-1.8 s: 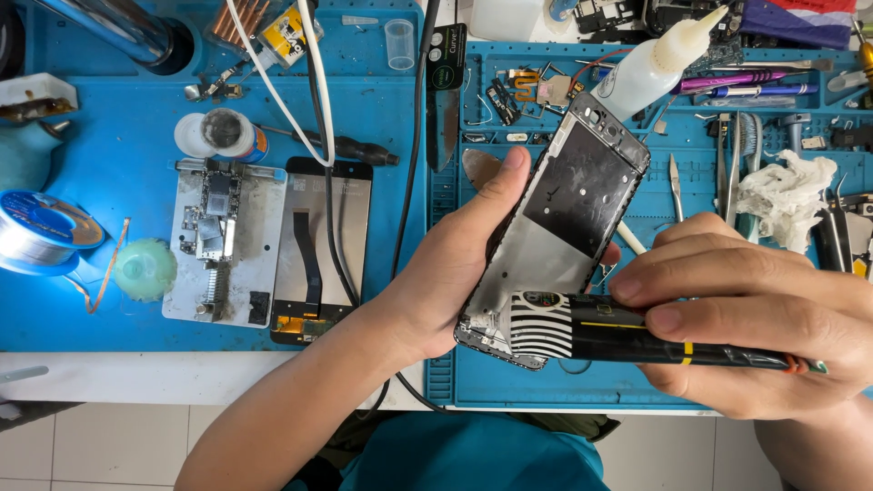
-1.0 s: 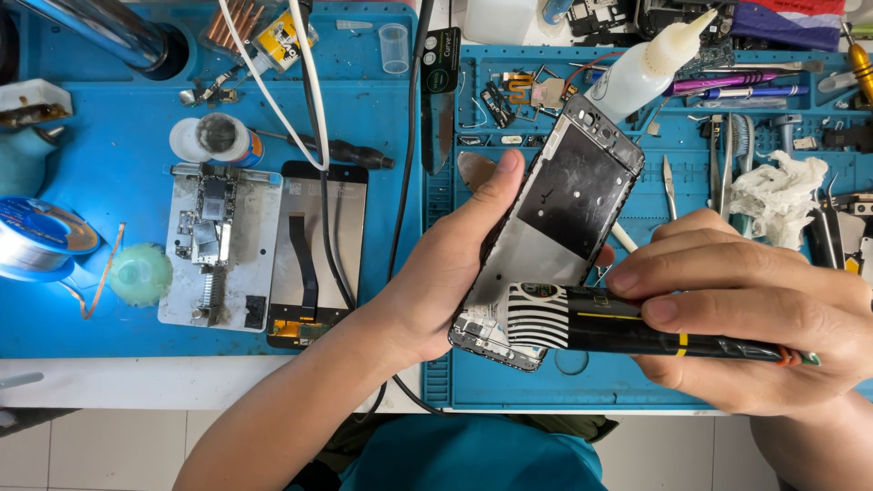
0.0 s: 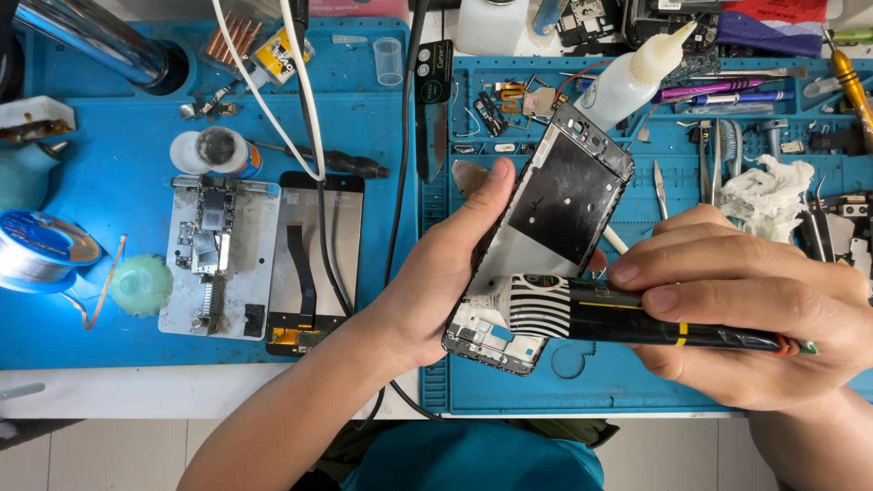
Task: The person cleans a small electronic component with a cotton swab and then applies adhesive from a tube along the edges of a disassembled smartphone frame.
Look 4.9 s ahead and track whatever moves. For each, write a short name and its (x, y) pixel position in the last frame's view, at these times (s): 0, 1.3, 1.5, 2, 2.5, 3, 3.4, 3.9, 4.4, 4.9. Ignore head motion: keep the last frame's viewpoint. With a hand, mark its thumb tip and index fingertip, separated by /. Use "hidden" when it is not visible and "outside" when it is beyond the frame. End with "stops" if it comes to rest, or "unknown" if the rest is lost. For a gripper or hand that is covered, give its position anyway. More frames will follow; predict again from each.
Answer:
black zebra-striped glue tube: (638, 316) (652, 289) (654, 286) (661, 275) (669, 263) (676, 254) (681, 245) (685, 234) (691, 226) (698, 217)
left hand: (507, 169)/(575, 197) (507, 171)/(572, 193) (508, 171)/(572, 191) (505, 168)/(581, 208) (506, 170)/(584, 215) (502, 164)/(591, 224) (505, 165)/(597, 205) stops
right hand: (631, 334)/(665, 302) (640, 303)/(679, 268) (642, 301)/(681, 267) (655, 301)/(697, 256) (649, 282)/(709, 244) (652, 270)/(718, 234) (653, 259)/(726, 230) (656, 247)/(733, 214) (659, 241)/(739, 207) (666, 230)/(745, 202)

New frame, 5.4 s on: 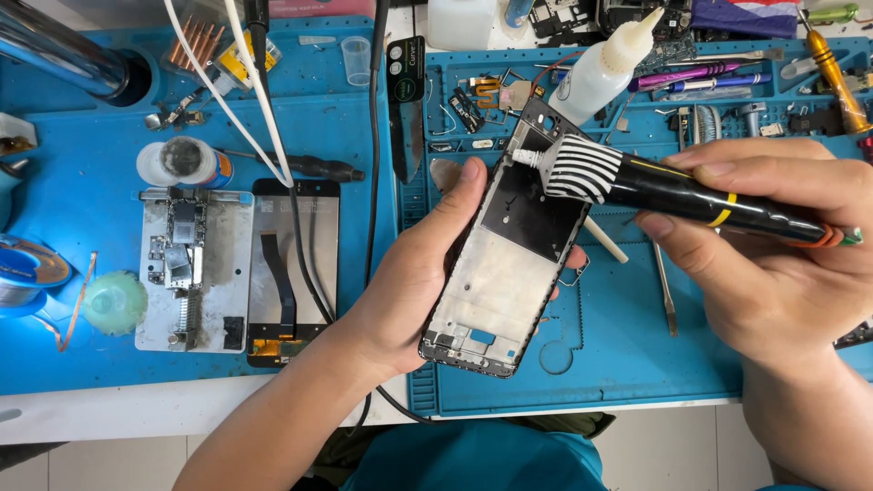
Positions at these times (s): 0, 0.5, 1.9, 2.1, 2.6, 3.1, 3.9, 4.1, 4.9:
smartphone frame: (516, 237) (516, 238) (517, 240) (517, 240) (518, 240) (516, 239) (508, 231) (503, 226) (495, 215)
black zebra-striped glue tube: (682, 195) (688, 185) (694, 172) (694, 168) (699, 163) (703, 156) stops
left hand: (475, 161)/(574, 203) (475, 160)/(574, 198) (477, 166)/(575, 200) (478, 164)/(577, 202) (480, 165)/(579, 202) (484, 165)/(576, 200) (470, 161)/(564, 187) (465, 157)/(562, 182) (455, 147)/(551, 166)
right hand: (648, 215)/(725, 175) (651, 207)/(733, 174) (659, 191)/(745, 157) (663, 185)/(747, 155) (667, 179)/(753, 147) (673, 174)/(755, 140) stops

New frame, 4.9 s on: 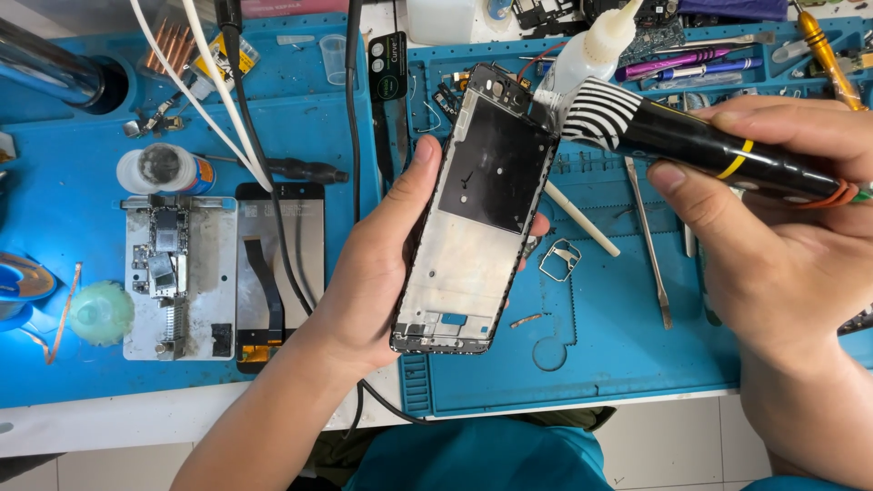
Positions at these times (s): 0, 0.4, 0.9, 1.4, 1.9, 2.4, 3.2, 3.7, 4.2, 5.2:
smartphone frame: (476, 213) (472, 209) (467, 206) (458, 199) (455, 198) (447, 191) (418, 159) (433, 181) (461, 320) (468, 357)
black zebra-striped glue tube: (690, 140) (690, 140) (692, 138) (691, 137) (691, 139) (696, 141) outside outside (765, 127) (740, 133)
left hand: (430, 145)/(534, 161) (426, 141)/(529, 151) (415, 138)/(529, 149) (402, 129)/(519, 147) (397, 133)/(513, 142) (388, 125)/(505, 133) (343, 115)/(453, 99) (313, 122)/(468, 113) (426, 306)/(441, 270) (440, 397)/(417, 293)
right hand: (662, 161)/(742, 126) (662, 161)/(742, 126) (665, 158)/(744, 124) (665, 154)/(745, 119) (667, 155)/(748, 119) (673, 160)/(752, 122) outside outside/(822, 82) (796, 219)/(759, 112) (724, 217)/(693, 96)

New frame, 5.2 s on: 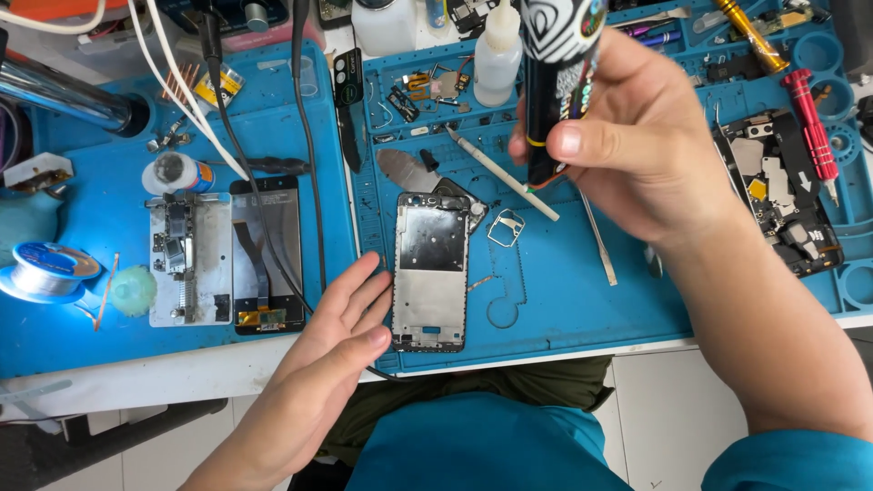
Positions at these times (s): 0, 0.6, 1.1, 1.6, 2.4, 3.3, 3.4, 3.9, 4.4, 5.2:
black zebra-striped glue tube: (557, 79) (315, 167) (352, 201) (373, 204) (376, 203) (378, 196) (380, 196) (386, 191) (401, 197) (384, 189)
black glue cap with pin: (428, 158) hidden hidden (464, 151) (462, 161) (465, 164) (463, 161) (436, 175) (426, 176) (409, 178)
left hand: (379, 325)/(377, 255) (359, 160)/(383, 140) (390, 213)/(369, 187) (402, 216)/(384, 178) (403, 214)/(382, 177) (403, 206)/(380, 177) (405, 205)/(378, 179) (409, 199)/(376, 175) (417, 188)/(387, 167) (410, 186)/(377, 158)
right hand: (550, 144)/(528, 57) (354, 266)/(345, 223) (423, 165)/(413, 143) (476, 167)/(469, 131) (473, 174)/(473, 144) (471, 179)/(481, 149) (471, 176)/(478, 144) (435, 195)/(440, 160) (417, 187)/(434, 195) (412, 178)/(412, 161)

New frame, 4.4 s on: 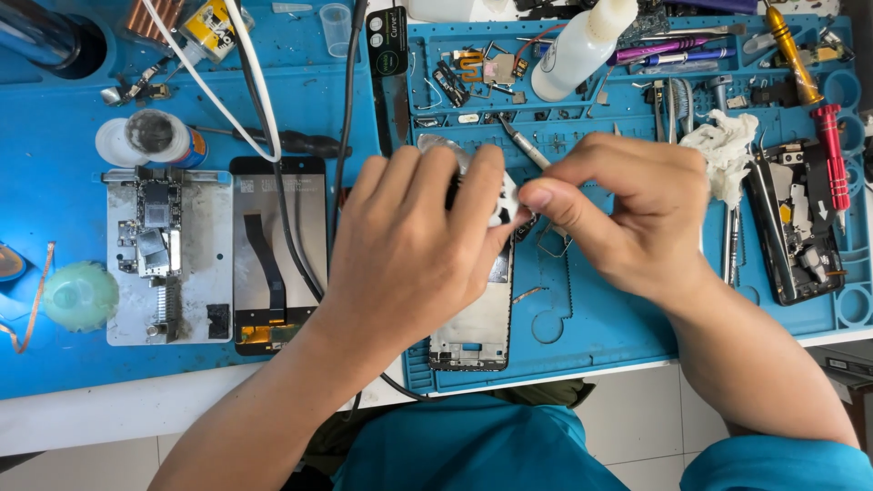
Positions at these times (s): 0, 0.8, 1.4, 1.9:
black zebra-striped glue tube: (499, 200) (476, 189) (474, 189) (383, 206)
black glue cap with pin: (544, 181) (520, 180) (452, 187) (364, 196)
left hand: (521, 192)/(487, 163) (509, 188)/(474, 150) (490, 189)/(479, 135) (455, 202)/(376, 112)
right hand: (528, 192)/(533, 201) (531, 181)/(523, 160) (533, 188)/(512, 158) (564, 389)/(634, 312)

